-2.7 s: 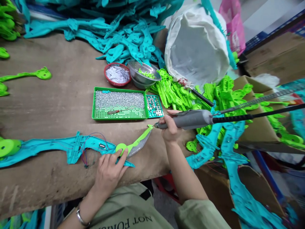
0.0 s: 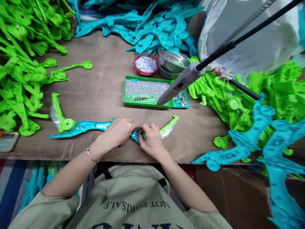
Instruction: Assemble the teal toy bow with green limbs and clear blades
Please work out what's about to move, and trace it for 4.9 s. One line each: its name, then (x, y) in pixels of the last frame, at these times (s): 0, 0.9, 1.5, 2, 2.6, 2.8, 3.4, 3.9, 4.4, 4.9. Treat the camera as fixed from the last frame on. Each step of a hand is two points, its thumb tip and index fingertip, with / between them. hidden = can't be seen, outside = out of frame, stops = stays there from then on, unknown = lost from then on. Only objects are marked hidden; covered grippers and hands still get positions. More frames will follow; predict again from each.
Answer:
left hand: (132, 127)/(133, 130) (139, 131)/(140, 134) (137, 126)/(138, 129) (137, 131)/(139, 132) (137, 131)/(136, 133) (136, 129)/(134, 132) (137, 129)/(135, 130) (137, 129)/(134, 132) (134, 128)/(135, 132) (134, 129)/(135, 132)
right hand: (140, 134)/(137, 130) (140, 135)/(137, 128) (140, 134)/(137, 127) (150, 132)/(148, 129) (143, 134)/(142, 135) (142, 134)/(139, 135) (144, 137)/(141, 133) (142, 134)/(139, 136) (140, 134)/(138, 134) (140, 134)/(139, 132)

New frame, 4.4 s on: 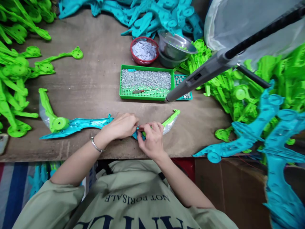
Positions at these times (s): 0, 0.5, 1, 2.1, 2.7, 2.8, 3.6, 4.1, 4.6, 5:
teal toy bow with green limbs: (110, 125) (111, 125) (110, 124) (113, 131) (110, 131) (111, 132) (111, 132) (110, 131) (112, 131) (114, 131)
left hand: (133, 124)/(134, 128) (133, 125)/(134, 128) (135, 125)/(136, 122) (117, 124)/(118, 124) (122, 139)/(122, 134) (119, 134)/(118, 129) (116, 135)/(118, 128) (117, 132)/(119, 123) (117, 130)/(117, 125) (115, 128)/(119, 128)
right hand: (140, 130)/(138, 130) (140, 130)/(138, 128) (140, 130)/(139, 130) (143, 134)/(140, 133) (139, 135)/(134, 134) (137, 133)/(134, 133) (132, 130)/(124, 128) (140, 122)/(132, 119) (127, 127)/(122, 127) (128, 129)/(124, 128)

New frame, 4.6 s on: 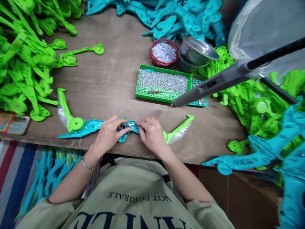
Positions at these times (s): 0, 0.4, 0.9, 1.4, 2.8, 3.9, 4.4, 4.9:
left hand: (130, 127)/(130, 122) (128, 125)/(132, 125) (129, 127)/(130, 122) (130, 126)/(131, 125) (133, 136)/(135, 130) (130, 134)/(135, 129) (130, 133)/(134, 130) (138, 134)/(141, 129)
right hand: (139, 125)/(134, 125) (140, 127)/(135, 126) (137, 122)/(132, 123) (138, 123)/(132, 123) (133, 122)/(129, 124) (131, 122)/(130, 124) (135, 122)/(131, 124) (136, 120)/(135, 120)

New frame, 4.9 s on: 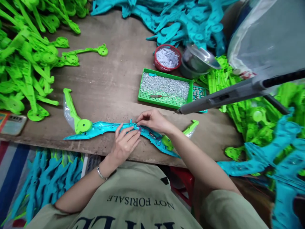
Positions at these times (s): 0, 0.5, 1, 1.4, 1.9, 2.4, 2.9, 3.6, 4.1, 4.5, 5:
teal toy bow with green limbs: (130, 129) (134, 130) (136, 132) stops
left hand: (139, 138)/(142, 133) (143, 140)/(145, 134) (136, 131)/(142, 126) (141, 130)/(143, 130) (141, 130)/(143, 131) (145, 131)/(145, 131) (144, 131)/(150, 129) (145, 131)/(148, 129) (142, 132)/(147, 131) stops
right hand: (137, 123)/(136, 124) (151, 125)/(147, 126) (143, 130)/(142, 132) (149, 131)/(148, 129) (162, 133)/(158, 134) (155, 134)/(149, 131) (165, 139)/(158, 138) (158, 141)/(153, 141) (160, 141)/(154, 140) (158, 137)/(159, 137) (161, 144)/(158, 138)

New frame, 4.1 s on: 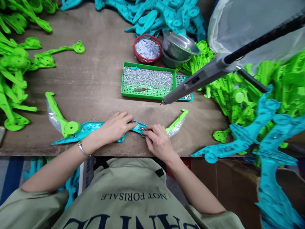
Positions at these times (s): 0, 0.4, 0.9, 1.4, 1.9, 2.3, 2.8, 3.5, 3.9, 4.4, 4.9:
left hand: (129, 127)/(136, 125) (131, 127)/(136, 125) (130, 127)/(135, 125) (131, 127)/(136, 125) (130, 124)/(137, 116) (132, 125)/(134, 124) (131, 126)/(134, 125) (131, 124)/(133, 120) (131, 124)/(133, 114) (125, 136)/(129, 131) (134, 137)/(135, 129)
right hand: (147, 133)/(142, 134) (146, 130)/(146, 129) (149, 136)/(144, 131) (149, 135)/(145, 133) (145, 125)/(140, 123) (150, 128)/(142, 127) (147, 127)/(140, 127) (140, 129)/(134, 126) (140, 129)/(129, 125) stops

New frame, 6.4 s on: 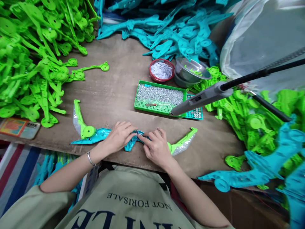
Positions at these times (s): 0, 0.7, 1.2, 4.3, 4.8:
left hand: (135, 133)/(137, 131) (135, 134)/(139, 132) (137, 146)/(142, 137) unknown
right hand: (145, 142)/(137, 136) (143, 143)/(137, 137) (143, 143)/(137, 137) outside unknown

